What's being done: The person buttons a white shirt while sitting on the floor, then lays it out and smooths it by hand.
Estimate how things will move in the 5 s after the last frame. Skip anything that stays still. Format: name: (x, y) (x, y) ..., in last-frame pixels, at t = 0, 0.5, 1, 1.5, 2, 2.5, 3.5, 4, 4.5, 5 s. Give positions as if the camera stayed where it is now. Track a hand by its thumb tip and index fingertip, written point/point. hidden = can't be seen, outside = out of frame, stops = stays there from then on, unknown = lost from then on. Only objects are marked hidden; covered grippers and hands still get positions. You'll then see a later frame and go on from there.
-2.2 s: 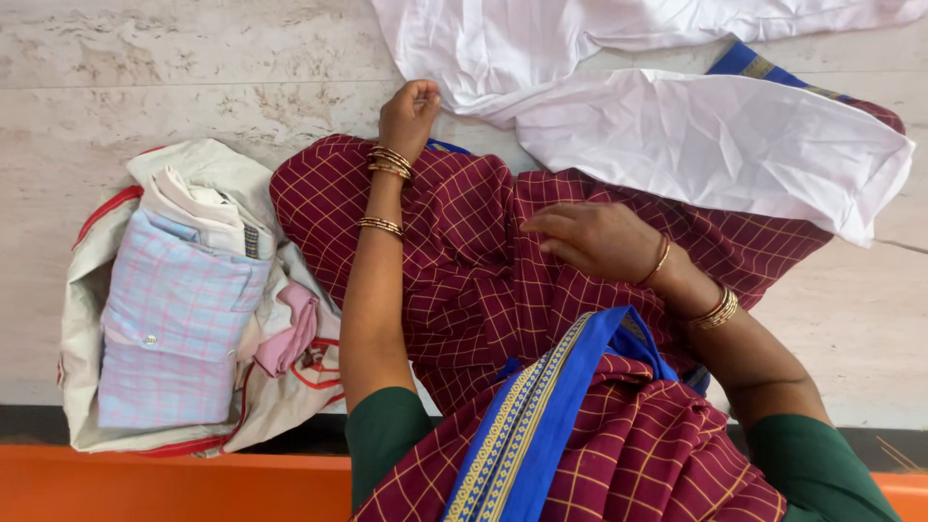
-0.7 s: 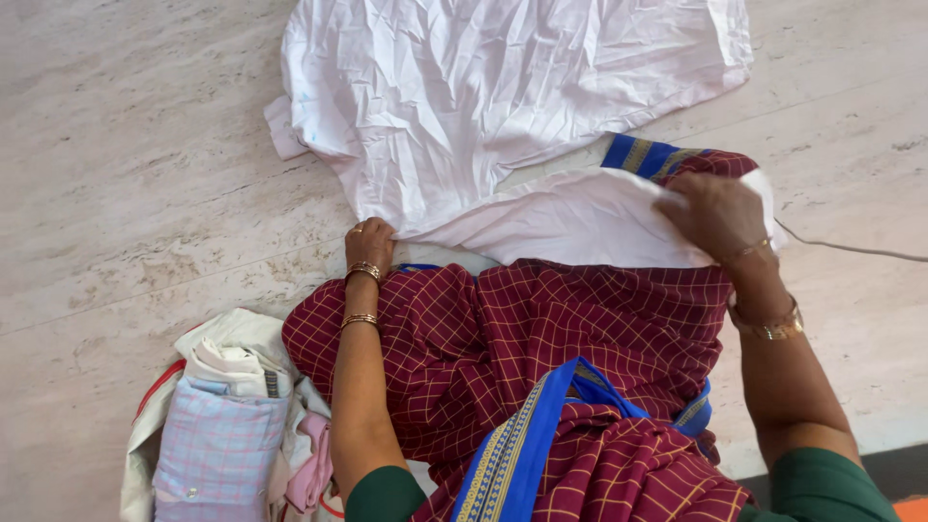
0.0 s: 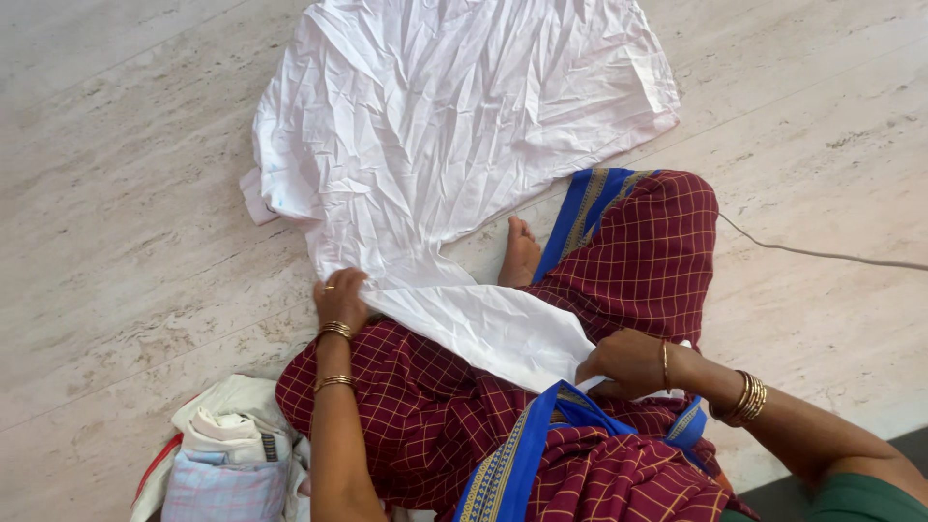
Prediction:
white long-sleeved shirt: (457, 94) (468, 102) (482, 105) (483, 106) (486, 97) (478, 88) (457, 85) (452, 88) (454, 92) (465, 93)
left hand: (355, 298)/(369, 278) (402, 284)/(426, 263) (437, 246)/(409, 227) (413, 204)/(388, 188) (387, 215)/(356, 199) (384, 212)/(355, 197) (151, 200)/(160, 203) (102, 151)/(88, 171) (345, 193)/(314, 179) (346, 223)/(319, 223)
right hand: (595, 391)/(581, 388) (545, 322)/(539, 305) (478, 186)/(488, 157) (456, 188)/(454, 157) (606, 51)/(641, 34) (440, 101)/(448, 60) (499, 54)/(516, 25) stops

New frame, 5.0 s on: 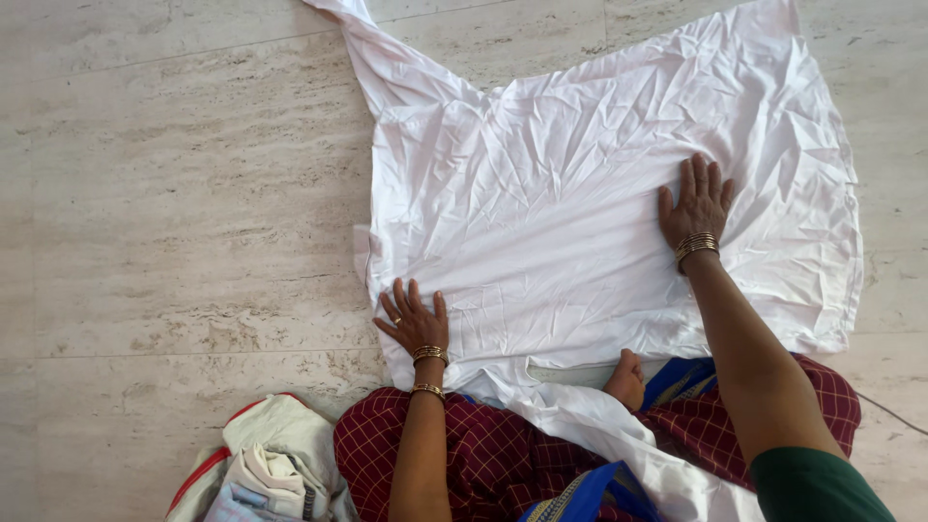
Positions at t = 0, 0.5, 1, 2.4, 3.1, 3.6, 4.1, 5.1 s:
white long-sleeved shirt: (609, 210) (598, 213) (571, 201) (593, 208) (573, 176) (582, 204) (583, 224) (571, 252)
left hand: (437, 291)/(411, 281) (434, 265)/(399, 250) (425, 263)/(392, 250) (426, 217)/(398, 194) (416, 172)/(389, 147) (418, 197)/(392, 173) (510, 386)/(513, 350) (492, 380)/(484, 374)
right hand: (663, 188)/(688, 160) (659, 186)/(683, 156) (426, 139)/(434, 116) (593, 174)/(610, 135) (663, 206)/(692, 168) (732, 242)/(777, 222) (698, 261)/(723, 238) outside/(735, 493)

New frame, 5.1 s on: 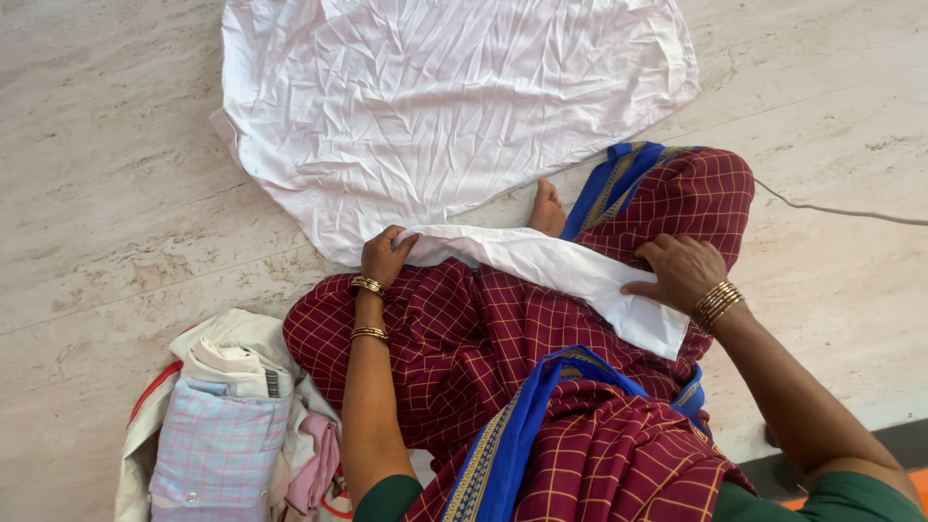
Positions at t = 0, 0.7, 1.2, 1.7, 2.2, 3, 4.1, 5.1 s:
white long-sleeved shirt: (450, 80) (456, 85) (465, 73) (446, 76) (459, 87) (477, 92) (481, 91) (488, 57)
left hand: (417, 235)/(411, 236) (419, 251)/(407, 245) (392, 253)/(378, 251) (471, 270)/(486, 246) (465, 264)/(448, 269) (472, 264)/(453, 261) (426, 246)/(424, 239) (377, 167)/(370, 176)
right hand: (621, 297)/(637, 259) (660, 206)/(661, 179) (684, 106)/(688, 88) (554, 341)/(547, 338) (622, 122)/(619, 115) (640, 145)/(633, 131) (664, 125)/(670, 124) (645, 34)/(645, 34)

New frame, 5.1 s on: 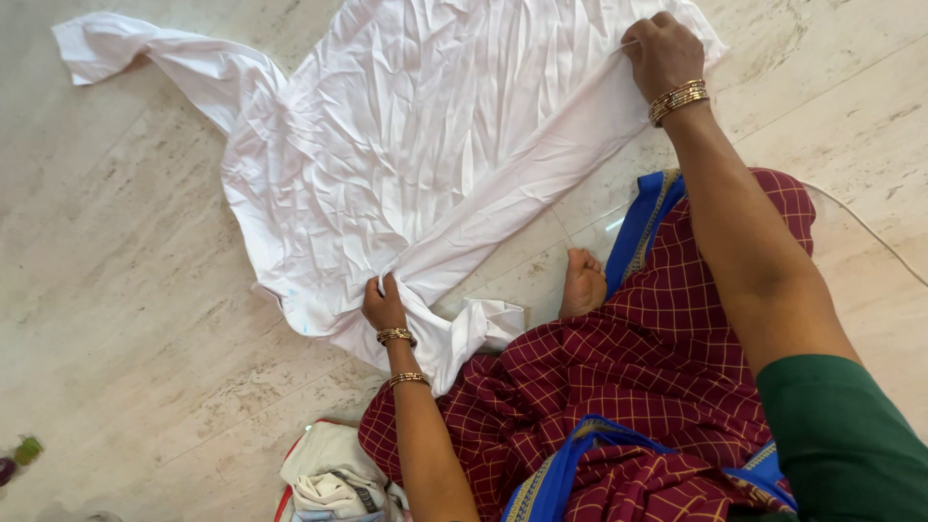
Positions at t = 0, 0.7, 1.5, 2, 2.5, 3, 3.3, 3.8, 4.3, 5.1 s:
white long-sleeved shirt: (457, 138) (448, 157) (459, 150) (451, 145) (425, 147) (420, 149) (421, 143) (420, 152) (427, 154) (425, 167)
left hand: (388, 273)/(386, 279) (478, 245)/(452, 229) (500, 241)/(461, 223) (494, 240)/(455, 221) (467, 238)/(431, 216) (454, 246)/(416, 225) (453, 250)/(418, 229) (460, 259)/(425, 238) (440, 249)/(415, 233) (433, 248)/(403, 230)
right hand: (629, 45)/(630, 46) (495, 222)/(482, 193) (521, 207)/(519, 167) (570, 136)/(584, 90) (532, 124)/(553, 80) (532, 125)/(550, 81) (430, 232)/(420, 203) (443, 242)/(434, 214) (449, 253)/(438, 224) (445, 247)/(434, 220)

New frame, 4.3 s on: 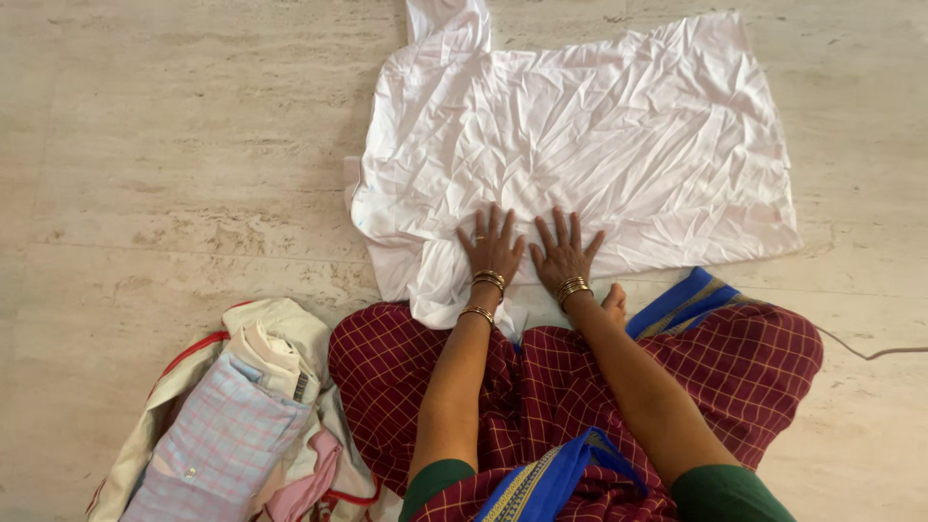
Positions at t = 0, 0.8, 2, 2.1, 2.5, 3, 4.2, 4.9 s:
white long-sleeved shirt: (580, 160) (570, 168) (582, 177) (585, 182) (587, 208) (596, 209) (615, 209) (619, 181)
left hand: (523, 238)/(511, 211) (520, 232)/(507, 201) (469, 285)/(460, 268) (451, 318)/(441, 298) (418, 319)/(415, 317) (379, 320)/(359, 310) (449, 289)/(453, 271) (432, 242)/(428, 237)
right hand: (531, 246)/(538, 218) (532, 239)/(538, 212) (539, 233)/(544, 208) (532, 248)/(538, 219) (557, 315)/(553, 294) (759, 268)/(749, 237) (761, 234)/(751, 218) (829, 208)/(838, 205)

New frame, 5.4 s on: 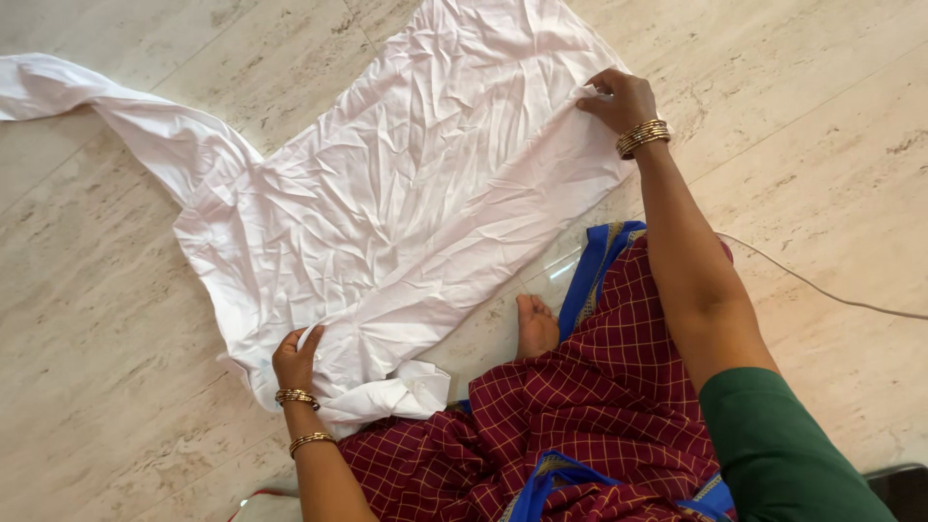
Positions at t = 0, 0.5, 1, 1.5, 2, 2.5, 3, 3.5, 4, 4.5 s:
white long-sleeved shirt: (420, 203) (430, 210) (436, 195) (423, 202) (410, 199) (397, 214) (392, 198) (381, 218) (377, 252) (411, 222)
left hand: (320, 327)/(315, 331) (330, 318)/(296, 311) (453, 270)/(424, 251) (452, 271)/(422, 252) (447, 272)/(415, 254) (403, 295)/(392, 280) (342, 366)/(327, 375) (352, 378)/(356, 359) (354, 366)/(360, 347) (372, 355)/(373, 348)
right hand: (580, 104)/(594, 83) (577, 103)/(583, 72) (451, 276)/(438, 248) (484, 220)/(483, 183) (546, 113)/(558, 77) (452, 304)/(452, 292) (409, 323)/(408, 314) (413, 327)/(410, 306) (486, 234)/(476, 230) (653, 113)/(617, 116)

